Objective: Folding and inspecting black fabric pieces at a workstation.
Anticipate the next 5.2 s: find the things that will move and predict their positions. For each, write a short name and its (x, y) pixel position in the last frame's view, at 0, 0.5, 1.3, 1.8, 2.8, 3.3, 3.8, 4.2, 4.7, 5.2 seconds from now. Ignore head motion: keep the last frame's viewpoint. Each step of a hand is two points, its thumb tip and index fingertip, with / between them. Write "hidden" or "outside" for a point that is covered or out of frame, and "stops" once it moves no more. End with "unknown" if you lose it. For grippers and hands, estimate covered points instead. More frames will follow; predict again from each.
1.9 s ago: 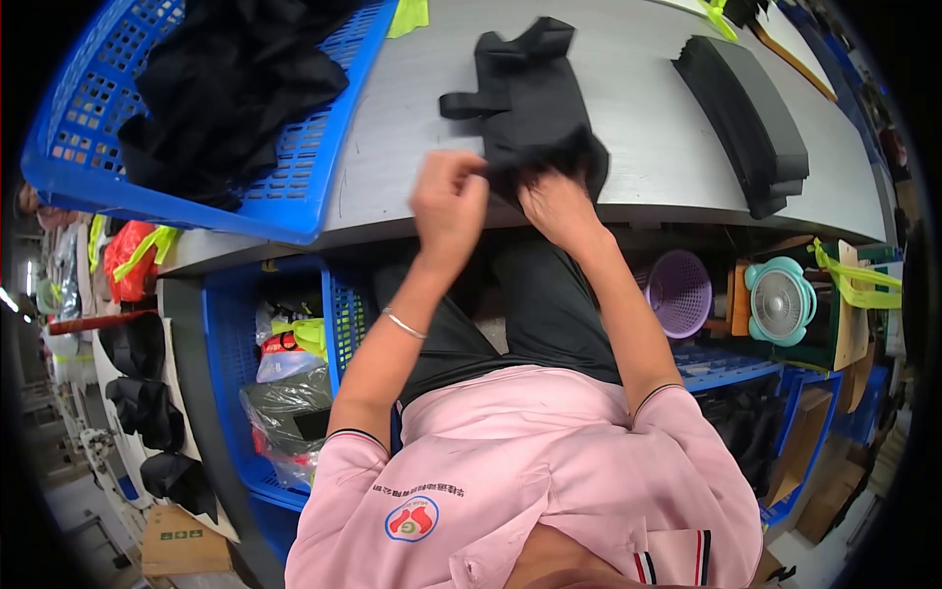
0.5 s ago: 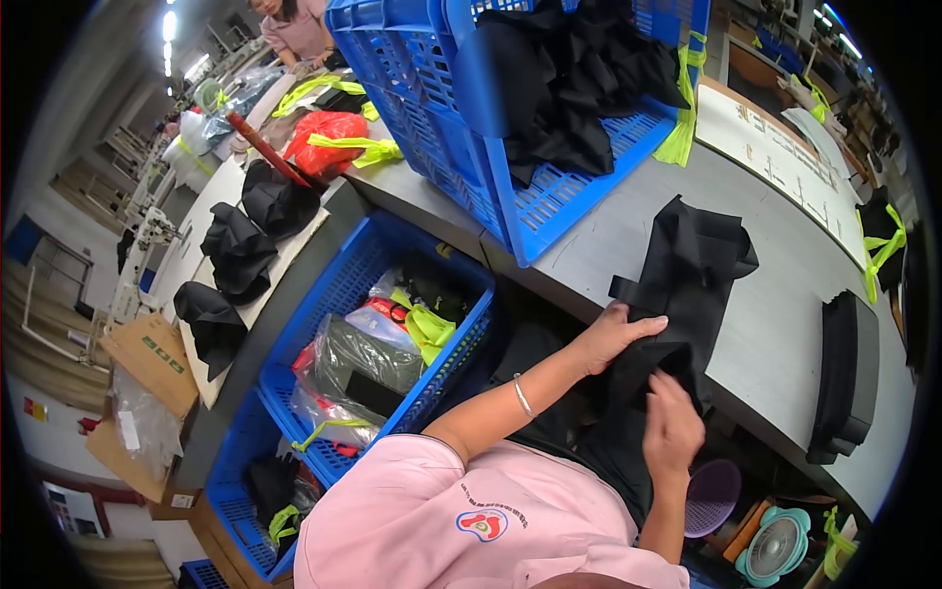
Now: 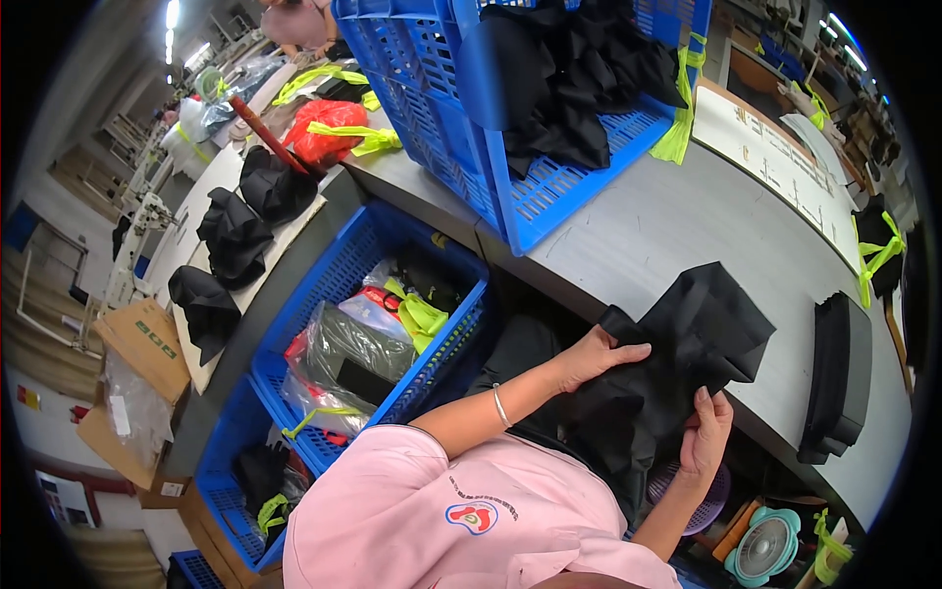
black fabric sleeve with straps: (670, 368) (657, 381) (654, 390) (605, 331) (611, 344) (625, 368) (638, 376) (635, 357) (639, 356) (668, 353)
left hand: (650, 346)/(658, 338) (640, 351)/(658, 361) (646, 380)/(641, 369) (582, 325)/(583, 300) (589, 325)/(593, 317) (613, 352)/(616, 324) (629, 377)/(635, 352) (633, 369)/(633, 342) (622, 343)/(628, 326) (635, 378)/(645, 372)
right hand: (706, 385)/(705, 386) (680, 400)/(685, 379) (672, 375)/(675, 371) (711, 346)/(717, 329) (666, 338)/(658, 341) (669, 354)/(671, 339) (673, 366)/(686, 352) (667, 370)/(687, 354) (643, 396)/(643, 384) (682, 389)/(680, 377)

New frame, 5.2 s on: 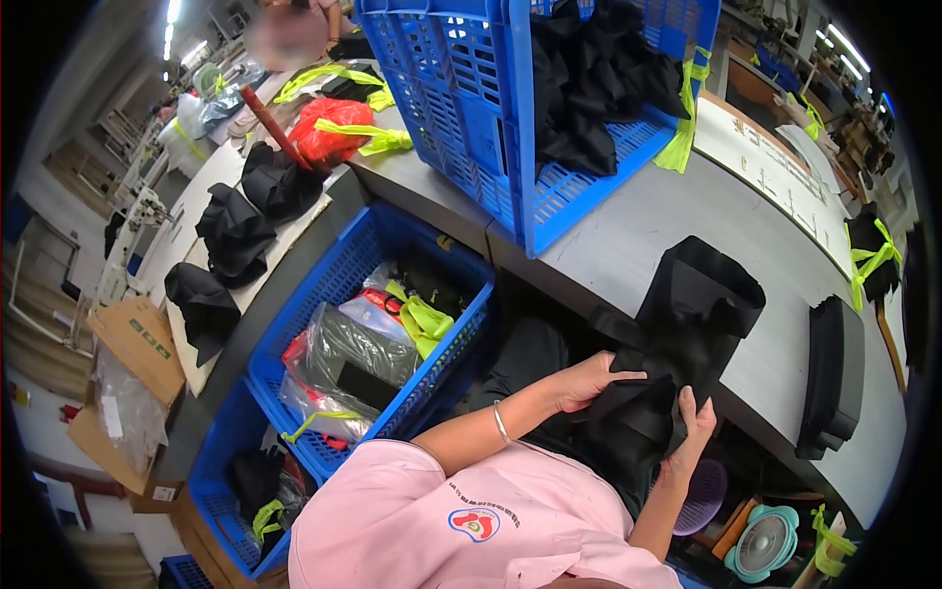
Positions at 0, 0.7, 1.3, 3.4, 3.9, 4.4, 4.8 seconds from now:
left hand: (644, 378)/(652, 373) (657, 373)/(660, 371) (659, 359)/(660, 356) (569, 324)/(576, 306) (571, 378)/(562, 364) (631, 116)/(623, 98) (626, 86)/(615, 80)
right hand: (687, 387)/(685, 377) (690, 377)/(693, 366) (686, 398)/(688, 384) outside (762, 364)/(777, 344) (736, 336)/(740, 325) (738, 339)/(741, 328)

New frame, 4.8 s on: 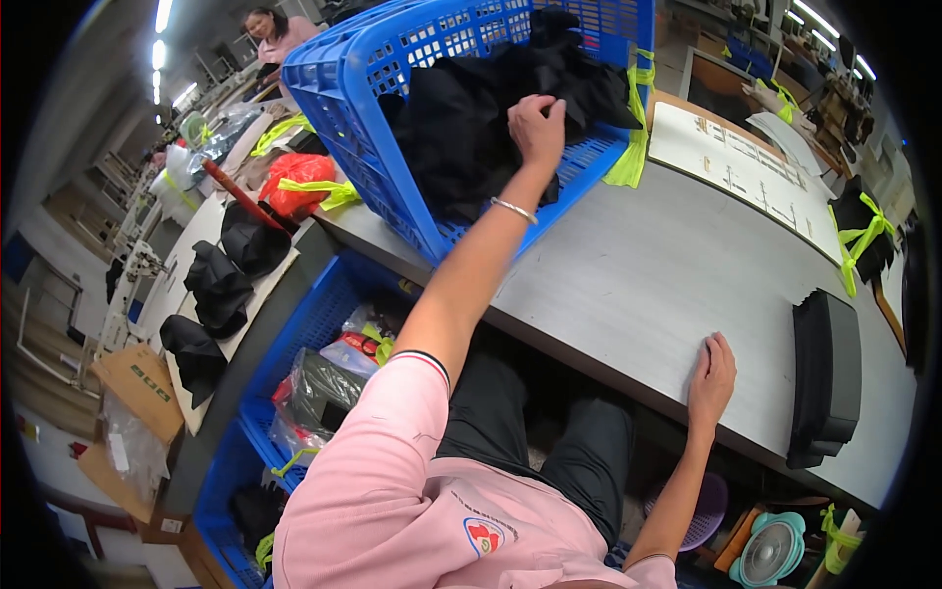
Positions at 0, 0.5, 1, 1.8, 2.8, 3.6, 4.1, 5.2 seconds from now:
black fabric sleeve with straps: (521, 97) (666, 288) (665, 384) (654, 346) (609, 361) (604, 460) (608, 472) (511, 395)
left hand: (555, 104)/(545, 100) (653, 326)/(665, 327) (639, 498)/(642, 499) (629, 302)/(634, 308) (651, 383)/(652, 380) (610, 443)/(617, 451) (599, 440)/(610, 455) (577, 384)/(591, 358)
right hand: (707, 351)/(710, 339) (652, 353)/(656, 336) (632, 443)/(631, 438) (635, 322)/(629, 313) (669, 363)/(691, 345) (640, 379)/(635, 382) (563, 378)/(566, 385) (583, 374)/(602, 349)

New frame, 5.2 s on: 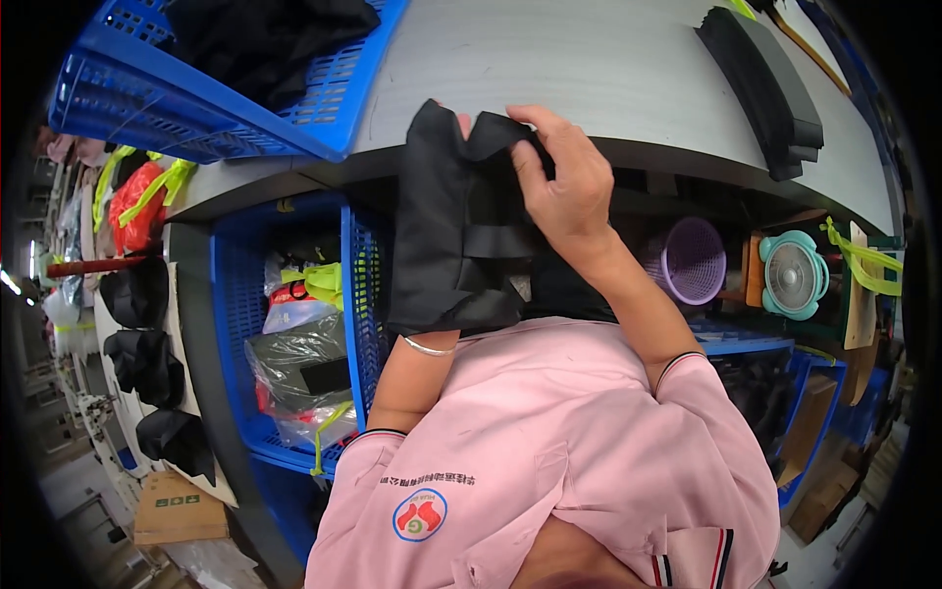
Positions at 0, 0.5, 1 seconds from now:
black fabric sleeve with straps: (449, 224) (443, 219) (441, 184)
left hand: (512, 176)/(510, 142) (478, 219)/(480, 183) (505, 182)/(517, 129)
right hand: (511, 148)/(515, 105) (554, 170)/(545, 177) (600, 110)/(588, 82)

